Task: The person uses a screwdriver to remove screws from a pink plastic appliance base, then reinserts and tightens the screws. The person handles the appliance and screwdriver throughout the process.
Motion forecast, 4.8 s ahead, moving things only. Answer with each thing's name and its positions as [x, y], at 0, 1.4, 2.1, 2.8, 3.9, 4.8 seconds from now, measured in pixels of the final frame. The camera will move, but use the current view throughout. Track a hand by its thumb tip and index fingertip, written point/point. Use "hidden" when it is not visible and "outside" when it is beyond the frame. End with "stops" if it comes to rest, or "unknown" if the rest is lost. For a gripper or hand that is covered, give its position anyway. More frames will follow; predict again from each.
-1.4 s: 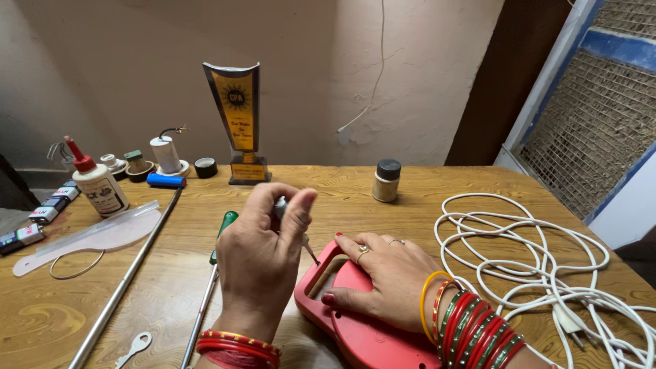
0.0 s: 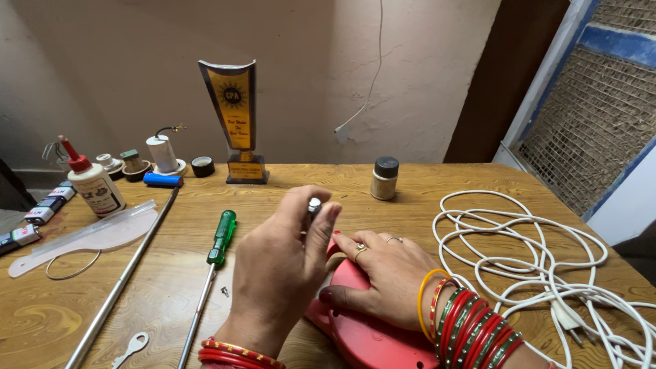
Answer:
pink plastic appliance base: [367, 320] [357, 311] [376, 308] [378, 278] [330, 225] [381, 288]
clear tester screwdriver: [313, 213] [242, 260] [274, 301] stops
left hand: [336, 209]/[322, 199] [268, 301]/[281, 294] [316, 275]/[305, 270] [306, 232]/[304, 233] [234, 221]/[265, 211] [279, 236]/[287, 220]
right hand: [329, 297]/[334, 233] [324, 294]/[336, 231] [354, 258]/[373, 216] [378, 233]/[376, 230] [337, 233]/[351, 178] [387, 243]/[383, 251]

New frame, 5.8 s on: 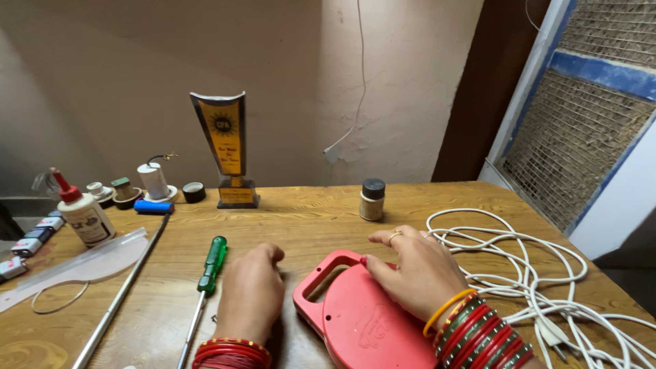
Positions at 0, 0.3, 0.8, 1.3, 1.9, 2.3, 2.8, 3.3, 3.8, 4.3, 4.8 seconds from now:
pink plastic appliance base: [371, 316] [367, 315] [366, 314] [367, 323] [371, 317] [372, 315] [363, 316] [366, 317] [366, 317] [382, 323] [381, 326]
clear tester screwdriver: [266, 327] [266, 327] [266, 327] [263, 320] [248, 267] [266, 243] [285, 234] [332, 243] [378, 212] [394, 219] [380, 230]
left hand: [267, 262]/[278, 252] [266, 269]/[275, 272] [259, 270]/[268, 257] [260, 284]/[237, 284] [246, 255]/[229, 252] [274, 233]/[267, 231] [289, 239]/[284, 229] [325, 250]/[320, 225] [325, 241]/[314, 221] [340, 306]/[316, 275] [330, 270]/[315, 256]
right hand: [369, 259]/[375, 235] [352, 283]/[357, 252] [352, 285]/[356, 252] [348, 287]/[360, 247] [380, 266]/[382, 231] [370, 277]/[381, 247] [373, 271]/[387, 249] [372, 254]/[359, 207] [385, 227]/[377, 207] [396, 222]/[393, 207] [384, 235]/[379, 219]

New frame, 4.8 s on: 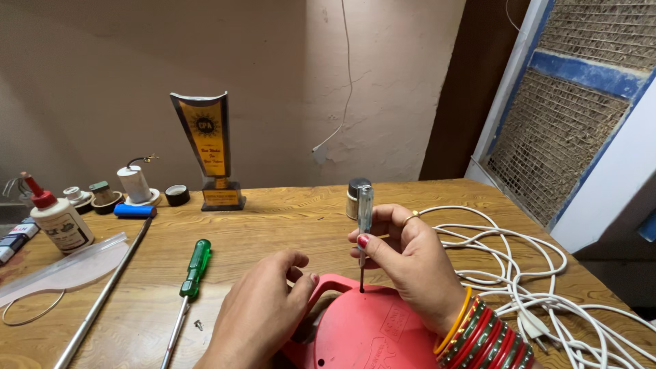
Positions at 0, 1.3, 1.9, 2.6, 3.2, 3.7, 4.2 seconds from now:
pink plastic appliance base: [364, 330] [356, 335] [340, 339] [325, 328] [341, 333] stops
clear tester screwdriver: [364, 231] [346, 254] [307, 251] [295, 251] [313, 230] stops
left hand: [313, 274]/[298, 259] [334, 238]/[339, 213] [299, 232]/[300, 207] [291, 230]/[287, 211] [322, 237]/[317, 212] [326, 234]/[314, 221] [333, 230]/[313, 225]
right hand: [368, 236]/[363, 220] [341, 334]/[377, 264] [317, 334]/[321, 273] [313, 348]/[330, 264] [329, 312]/[327, 268] [318, 321]/[325, 268] [319, 320]/[328, 265]

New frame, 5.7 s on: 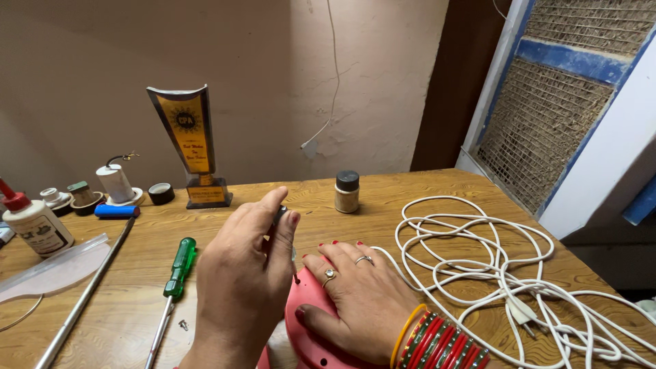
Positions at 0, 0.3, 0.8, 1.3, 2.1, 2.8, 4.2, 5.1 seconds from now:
clear tester screwdriver: [285, 234] [296, 219] [307, 214] [307, 212] [305, 223] hidden [296, 211] hidden
left hand: [294, 217]/[283, 190] [307, 219]/[295, 197] [314, 218]/[301, 199] [314, 215]/[310, 189] [310, 240]/[303, 189] [309, 220]/[295, 181] [313, 206]/[297, 196] [291, 216]/[291, 193]

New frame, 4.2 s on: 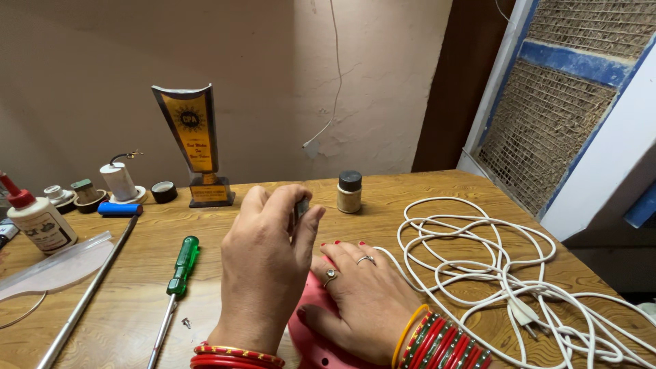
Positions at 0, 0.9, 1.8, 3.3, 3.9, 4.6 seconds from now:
pink plastic appliance base: [323, 326] [322, 327] [321, 324] [335, 344] [320, 327] [331, 343]
clear tester screwdriver: [301, 211] hidden hidden [326, 222] [294, 223] [329, 220]
left hand: [319, 206]/[303, 196] [297, 216]/[297, 193] [309, 206]/[285, 225] [328, 229]/[324, 184] [317, 217]/[294, 213] [333, 230]/[326, 204]
right hand: [304, 313]/[319, 269] [308, 312]/[316, 256] [306, 312]/[316, 257] [312, 306]/[325, 268] [307, 313]/[318, 259] [309, 313]/[324, 276]

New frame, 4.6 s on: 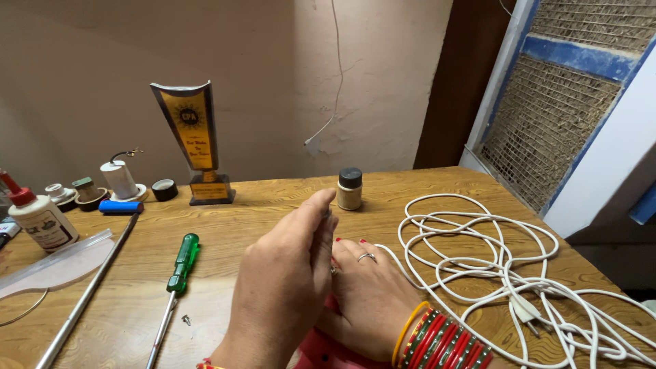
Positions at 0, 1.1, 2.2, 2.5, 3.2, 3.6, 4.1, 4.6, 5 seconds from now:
pink plastic appliance base: [330, 338] [323, 325] [331, 335] [325, 329] [326, 322] stops
clear tester screwdriver: [328, 215] [302, 206] hidden hidden hidden [288, 239] [287, 238] [286, 238] hidden
left hand: [332, 225]/[325, 199] [307, 212]/[309, 198] [322, 201]/[329, 237] [307, 188]/[302, 247] [284, 182]/[295, 179] [247, 173]/[304, 232] [279, 180]/[289, 184] [244, 166]/[304, 222] [286, 176]/[299, 195]
right hand: [308, 308]/[323, 271] [306, 306]/[315, 258] [312, 313]/[322, 292] [303, 309]/[328, 276] [308, 309]/[317, 255] [305, 309]/[319, 262] [309, 308]/[319, 255] stops

